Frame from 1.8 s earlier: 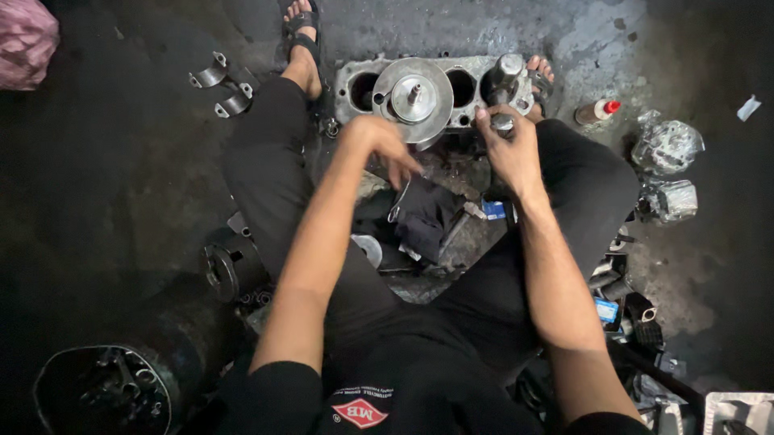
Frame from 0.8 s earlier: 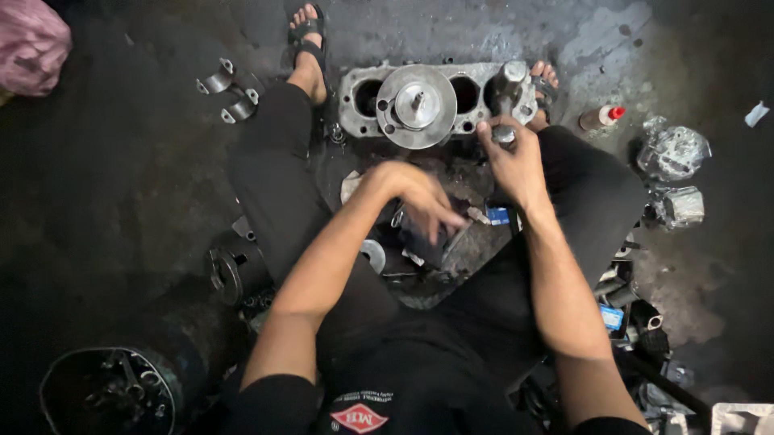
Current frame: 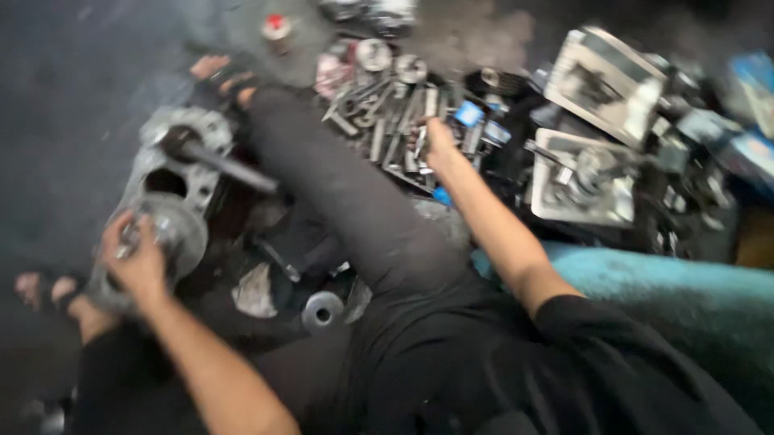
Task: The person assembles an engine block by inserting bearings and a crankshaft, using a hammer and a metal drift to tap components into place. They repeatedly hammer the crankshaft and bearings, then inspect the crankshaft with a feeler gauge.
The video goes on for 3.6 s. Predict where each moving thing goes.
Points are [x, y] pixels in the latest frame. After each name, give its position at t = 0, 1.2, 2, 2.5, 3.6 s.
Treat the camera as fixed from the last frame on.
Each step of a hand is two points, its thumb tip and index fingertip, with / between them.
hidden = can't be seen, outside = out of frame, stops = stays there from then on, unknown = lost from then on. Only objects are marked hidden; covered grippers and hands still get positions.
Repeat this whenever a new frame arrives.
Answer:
small blue bearing box: [468, 115] [464, 111] [214, 84] [85, 234] [51, 241]
left hand: [145, 219]/[127, 211] outside [104, 246]/[48, 215] [2, 238]/[25, 197] outside
right hand: [414, 108]/[412, 112] [450, 118]/[464, 78] [275, 121]/[279, 32] [119, 258]/[29, 223] [103, 239]/[43, 222]

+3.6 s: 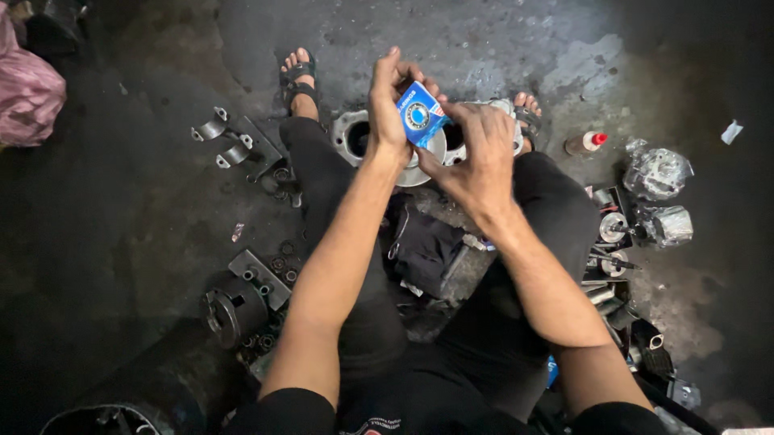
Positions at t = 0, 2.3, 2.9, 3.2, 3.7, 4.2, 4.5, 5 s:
small blue bearing box: [420, 114] [306, 131] [441, 220] stops
steel ball bearing: hidden hidden [480, 138] [458, 148] [456, 143] [428, 131] [407, 130] [410, 129]
ball bearing in blue-printed plastic: hidden hidden [481, 147] [451, 155] [367, 138] [359, 156] [364, 132] hidden
clear and blue plastic wrapper: hidden hidden [484, 135] [459, 145] [455, 143] [429, 131] [409, 130] [413, 129]
left hand: [389, 50]/[416, 79] [362, 138]/[326, 77] [477, 183]/[477, 126] [458, 180]/[454, 126] [385, 145]/[362, 122] [363, 154]/[347, 125] [380, 121]/[369, 110] [403, 123]/[405, 117]
right hand: [435, 146]/[453, 114] [399, 92]/[336, 95] [474, 125]/[469, 119] [455, 143]/[456, 114] [453, 128]/[447, 120] [418, 136]/[433, 113] [404, 126]/[414, 116] [442, 105]/[445, 75]

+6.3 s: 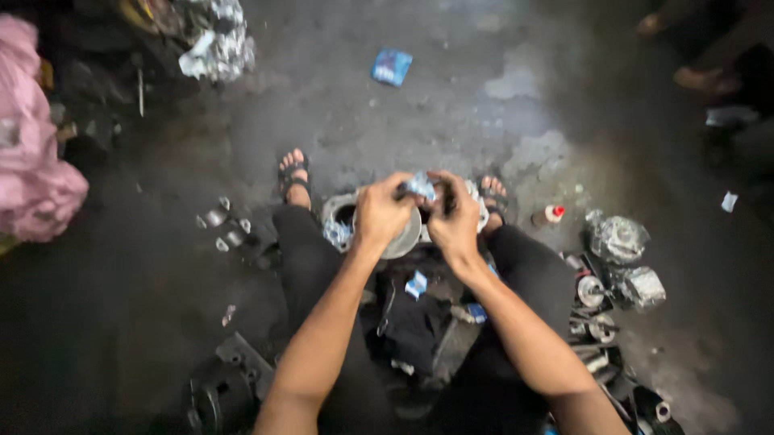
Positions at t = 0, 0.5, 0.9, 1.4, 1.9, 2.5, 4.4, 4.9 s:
steel ball bearing: [420, 188] [407, 176] [414, 191] [413, 202] [399, 209] [423, 211] [389, 229] [389, 229]
clear and blue plastic wrapper: [418, 185] [400, 172] [408, 186] [411, 188] [399, 196] [380, 350] stops
left hand: [418, 195]/[412, 175] [401, 183]/[410, 160] [401, 203]/[412, 175] [405, 207]/[403, 190] [379, 192]/[378, 191] [414, 239]/[406, 186] [262, 291]/[240, 274] unknown
right hand: [436, 195]/[437, 173] [415, 200]/[425, 174] [422, 201]/[429, 194] [426, 210]/[429, 197] [409, 215]/[410, 206] [435, 215]/[421, 214] [591, 402]/[598, 405] outside

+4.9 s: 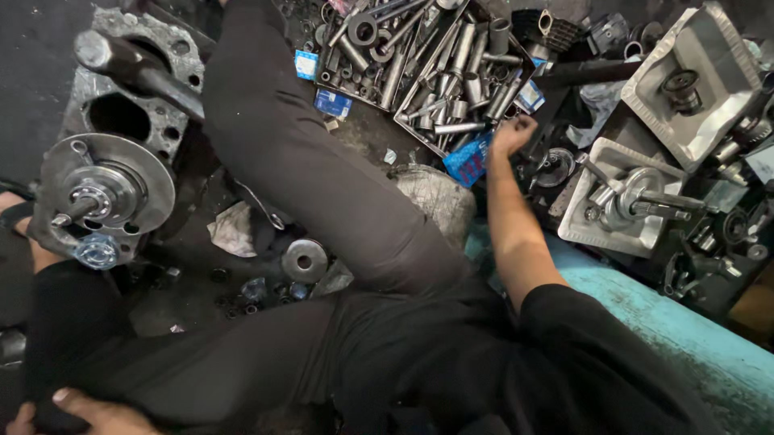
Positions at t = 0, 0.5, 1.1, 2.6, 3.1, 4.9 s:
heavy steel hammer: [140, 73] [140, 73] [140, 73] [140, 73] [140, 73] outside
long flanged metal driver tube: hidden hidden hidden [313, 41] [200, 260] [32, 175]
right hand: [518, 103]/[528, 100] [496, 106]/[504, 105] [490, 111]/[496, 107] [345, 129]/[398, 133] [74, 395]/outside outside

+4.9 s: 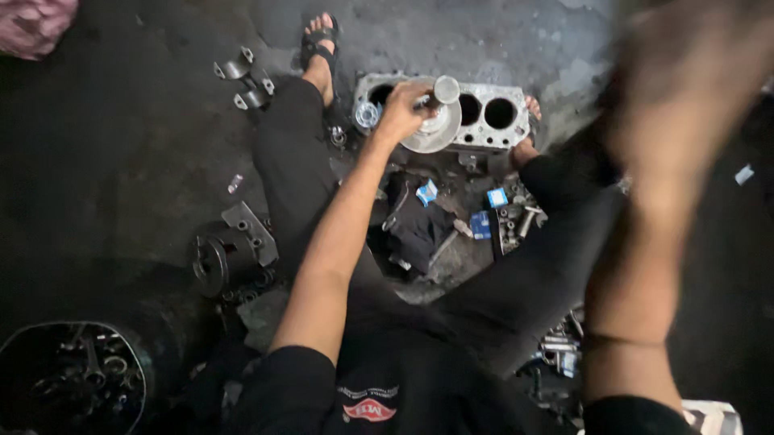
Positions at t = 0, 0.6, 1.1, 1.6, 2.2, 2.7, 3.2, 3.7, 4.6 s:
heavy steel hammer: [629, 85] [687, 145] [547, 47] [548, 106] [469, 124] [610, 49] [492, 118] [505, 67] [490, 142]
long flanged metal driver tube: [440, 94] [439, 94] [440, 94] [442, 94] [429, 102] [440, 97] [440, 97] [439, 98] [359, 28]
left hand: [442, 110]/[443, 80] [441, 111]/[439, 82] [441, 112]/[440, 81] [437, 109]/[442, 84] [432, 109]/[439, 85] [438, 109]/[440, 81] [438, 111]/[439, 83] [437, 113]/[437, 84] [387, 69]/[389, 36]
right hand: [620, 66]/[668, 25] [697, 114]/[713, 99] [522, 105]/[540, 89] [510, 137]/[521, 127] [454, 155]/[460, 139] [548, 92]/[560, 76] [478, 142]/[482, 138] [484, 106]/[502, 93] [488, 144]/[491, 149]

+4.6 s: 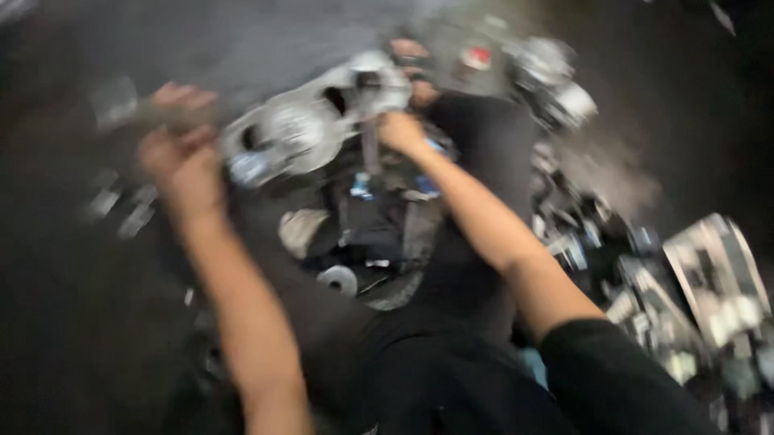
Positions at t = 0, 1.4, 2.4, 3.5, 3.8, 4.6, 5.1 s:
heavy steel hammer: [370, 115] [366, 99] [366, 99] [369, 92] [369, 91] [359, 85] [345, 80]
long flanged metal driver tube: [145, 111] hidden [149, 137] [248, 105] [259, 106] [253, 99] [269, 100]
left hand: [206, 127]/[183, 98] [172, 157]/[174, 154] [150, 107]/[165, 122] [267, 71]/[272, 84] [283, 74]/[277, 84] [279, 80]/[277, 98] [296, 83]/[291, 97]
right hand: [369, 119]/[376, 119] [627, 328]/[640, 320] [294, 130]/[274, 115] [347, 123]/[358, 102] [350, 124]/[363, 104] [343, 103]/[371, 90] [342, 113]/[356, 88]

